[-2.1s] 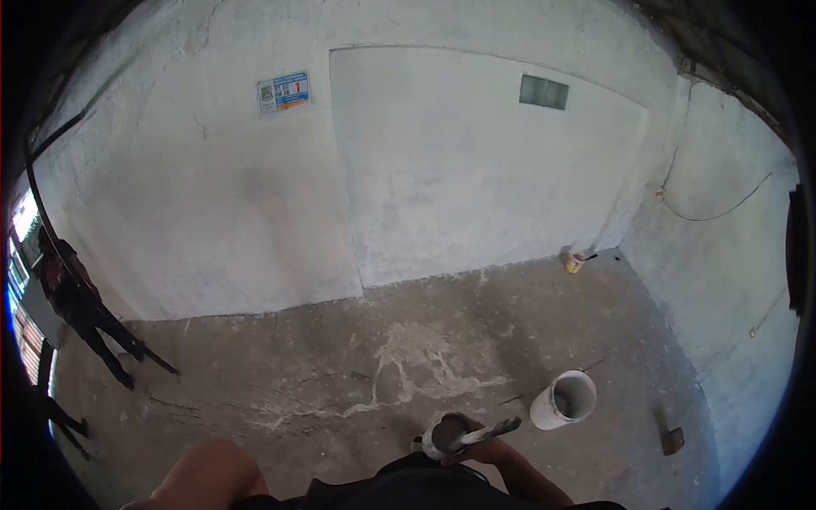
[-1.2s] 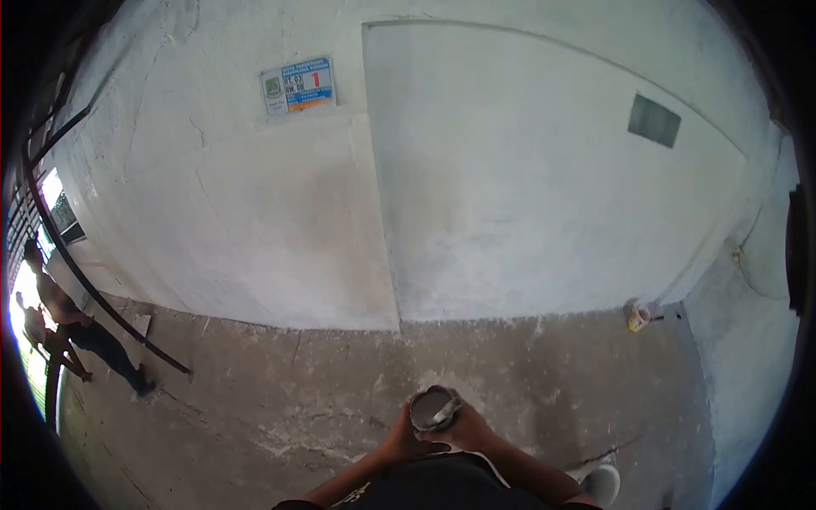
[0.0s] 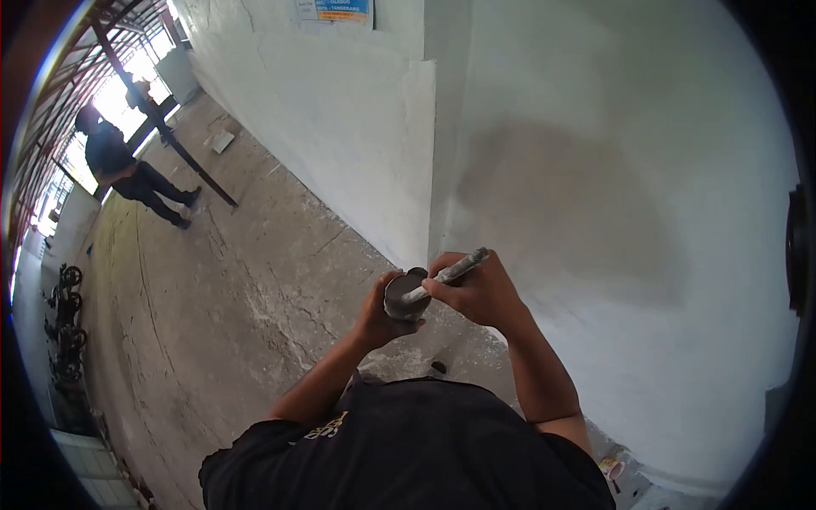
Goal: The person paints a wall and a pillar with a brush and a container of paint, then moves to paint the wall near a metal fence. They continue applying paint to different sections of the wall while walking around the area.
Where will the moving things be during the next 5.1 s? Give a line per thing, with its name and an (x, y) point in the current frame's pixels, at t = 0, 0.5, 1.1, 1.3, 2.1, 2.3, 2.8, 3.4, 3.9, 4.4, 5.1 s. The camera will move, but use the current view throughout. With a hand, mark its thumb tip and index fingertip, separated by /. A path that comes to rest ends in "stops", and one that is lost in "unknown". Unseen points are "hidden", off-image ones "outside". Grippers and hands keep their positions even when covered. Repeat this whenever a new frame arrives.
small paint container: (405, 298) (415, 278) (370, 292) (365, 289) (394, 284) (380, 277) (325, 259) (274, 229) (298, 260) (304, 324) (306, 330)
paint brush: (441, 278) (478, 254) (447, 271) (450, 264) (510, 266) (505, 275) (526, 155) (468, 222) (487, 241) (430, 283) (449, 294)
left hand: (423, 324)/(400, 274) (431, 303)/(408, 254) (391, 315)/(362, 271) (385, 312)/(353, 267) (417, 306)/(381, 264) (407, 302)/(368, 258) (348, 283)/(317, 244) (290, 248)/(273, 216) (317, 280)/(286, 247) (333, 336)/(293, 313) (336, 338)/(292, 319)
right hand: (430, 283)/(439, 280) (484, 258)/(484, 251) (466, 271)/(470, 263) (472, 268)/(474, 253) (536, 269)/(534, 262) (519, 275)/(516, 272) (549, 164)/(545, 160) (478, 222)/(474, 223) (522, 256)/(517, 250) (455, 288)/(450, 285) (471, 300)/(462, 292)

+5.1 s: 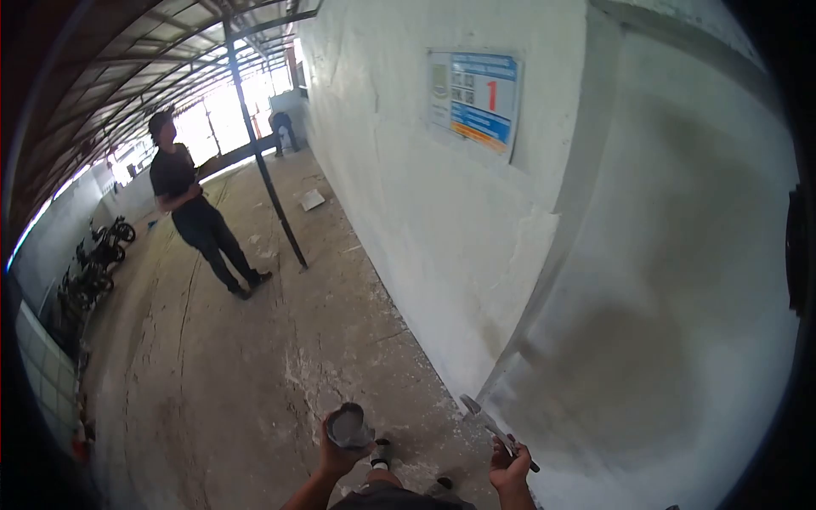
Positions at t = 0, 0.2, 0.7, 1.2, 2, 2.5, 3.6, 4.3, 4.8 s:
small paint container: (348, 427) (339, 426) (323, 406) (309, 369) (286, 344) (278, 332) (348, 247) (330, 230) (317, 221)
paint brush: (497, 432) (499, 423) (495, 415) (462, 394) (413, 386) (409, 326) (427, 191) (395, 175) (363, 157)
left hand: (375, 445)/(338, 412) (366, 450)/(329, 413) (344, 430)/(317, 395) (326, 391)/(305, 356) (300, 368)/(283, 330) (292, 354)/(276, 320) (351, 269)/(350, 235) (326, 249)/(336, 223) (313, 237)/(323, 215)
right hand: (517, 442)/(511, 433) (525, 434)/(516, 426) (517, 426)/(510, 418) (477, 408)/(474, 399) (428, 397)/(427, 388) (420, 335)/(418, 329) (420, 211)/(417, 200) (375, 198)/(377, 180) (356, 171)/(356, 160)

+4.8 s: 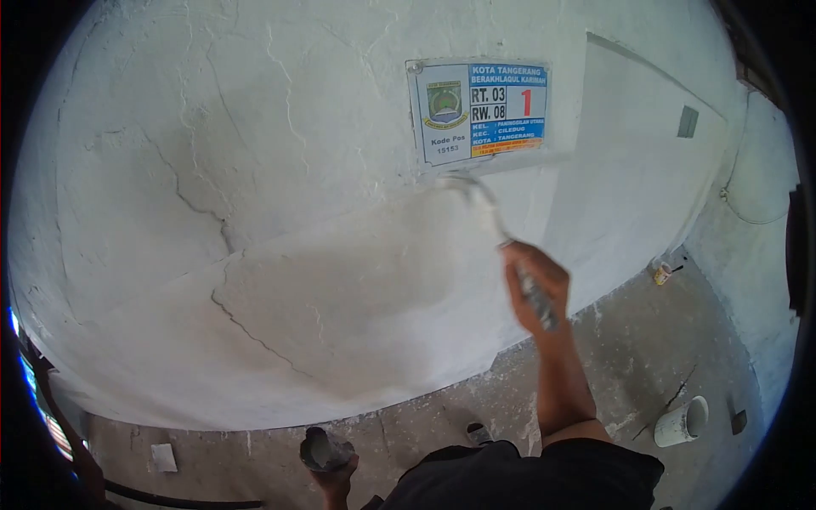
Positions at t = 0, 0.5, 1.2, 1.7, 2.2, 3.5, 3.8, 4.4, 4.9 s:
small paint container: (325, 450) (361, 424) (572, 345) (673, 362) (709, 356) hidden hidden hidden hidden
paint brush: (505, 242) (434, 326) (599, 505) hidden (686, 432) outside hidden hidden hidden
left hand: (357, 460)/(313, 440) (390, 438)/(352, 410) (575, 370)/(572, 330) (670, 385)/(675, 355) (705, 374)/(712, 348) unknown
right hand: (506, 268)/(505, 254) (458, 351)/(446, 332) (596, 500)/(595, 503) unknown

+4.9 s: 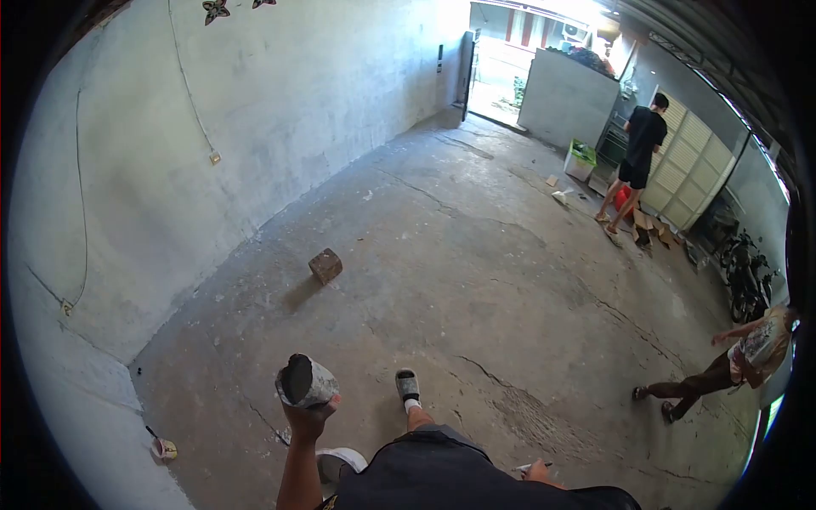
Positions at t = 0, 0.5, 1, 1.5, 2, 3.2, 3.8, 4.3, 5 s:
small paint container: (306, 382) (269, 256) (235, 225) (211, 183) (216, 169) (193, 149) (202, 136) (191, 147) (151, 169)
paint brush: (529, 467) (476, 284) (321, 191) (231, 134) (222, 137) (204, 120) (241, 99) (216, 114) (197, 141)
left hand: (335, 398)/(297, 369) (294, 265)/(264, 249) (251, 227)/(225, 220) (223, 187)/(204, 177) (224, 176)/(209, 163) (198, 155)/(189, 144) (207, 139)/(199, 134) (199, 146)/(187, 147) (158, 170)/(148, 167)
right hand: (540, 456)/(534, 462) (480, 279)/(478, 285) (331, 185)/(330, 187) (240, 125)/(237, 128) (220, 137)/(220, 140) (208, 115)/(208, 119) (244, 96)/(244, 99) (222, 108)/(221, 110) (200, 137)/(201, 139)

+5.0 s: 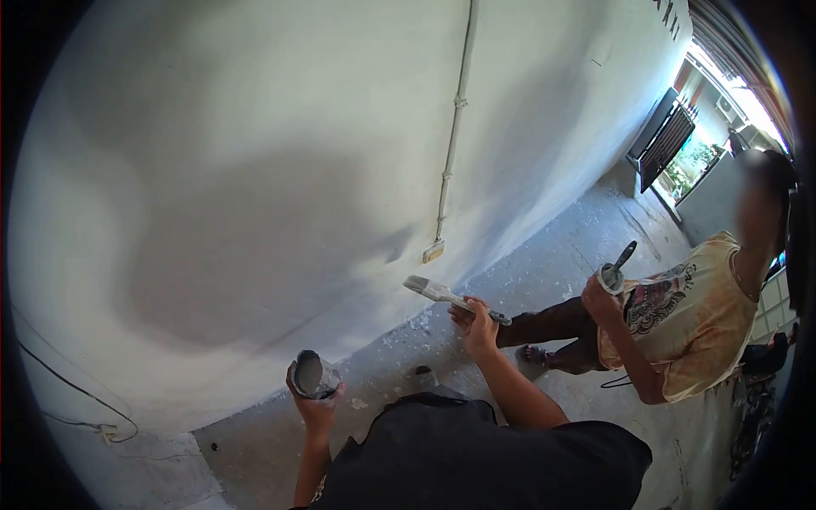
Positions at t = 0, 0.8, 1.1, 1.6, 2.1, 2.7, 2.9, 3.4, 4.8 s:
small paint container: (314, 376) (225, 468) (190, 476) (201, 450) (259, 400) (292, 371) (290, 372) (289, 377) (239, 417)
paint brush: (456, 301) (282, 374) (253, 424) (362, 399) (446, 289) (450, 288) (462, 268) (487, 262) (443, 229)
left hand: (342, 386)/(295, 364) (252, 467)/(213, 459) (212, 481)/(179, 468) (225, 463)/(187, 438) (290, 415)/(242, 384) (324, 388)/(275, 352) (324, 388)/(274, 353) (323, 393)/(274, 360) (271, 432)/(220, 402)
right hand: (471, 301)/(466, 297) (293, 367)/(288, 364) (263, 422)/(260, 416) (376, 407)/(374, 398) (456, 290)/(453, 286) (461, 287)/(457, 284) (475, 270)/(470, 265) (501, 264)/(496, 259) (490, 246)/(476, 229)

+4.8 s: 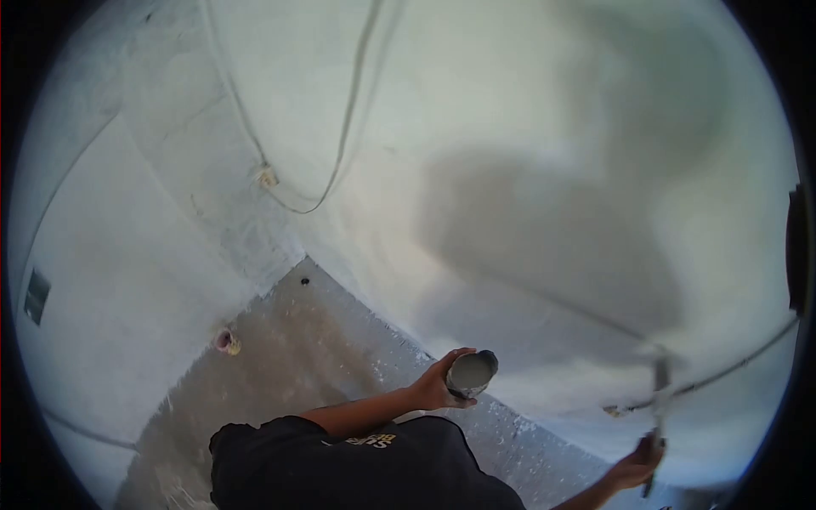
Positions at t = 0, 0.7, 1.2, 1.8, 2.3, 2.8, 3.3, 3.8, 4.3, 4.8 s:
small paint container: (472, 374) (226, 338) (191, 343) (146, 320) (140, 351) (122, 397) (121, 415) (104, 410) (76, 386) (80, 383)
paint brush: (658, 421) (424, 301) (272, 302) (209, 214) (159, 202) (126, 286) (114, 308) (96, 310) (32, 268) hidden
left hand: (475, 405)/(475, 351) (241, 354)/(218, 327) (206, 344)/(185, 338) (158, 318)/(140, 320) (150, 344)/(136, 353) (129, 389)/(118, 399) (124, 404)/(120, 420) (107, 401)/(102, 413) (81, 382)/(73, 387) (83, 381)/(79, 382)
right hand: (661, 455)/(665, 439) (436, 303)/(437, 300) (275, 296)/(276, 296) (207, 212)/(207, 215) (163, 194)/(163, 195) (127, 278)/(128, 279) (114, 301)/(115, 302) (96, 306)/(97, 305) (33, 267)/(33, 266) unknown

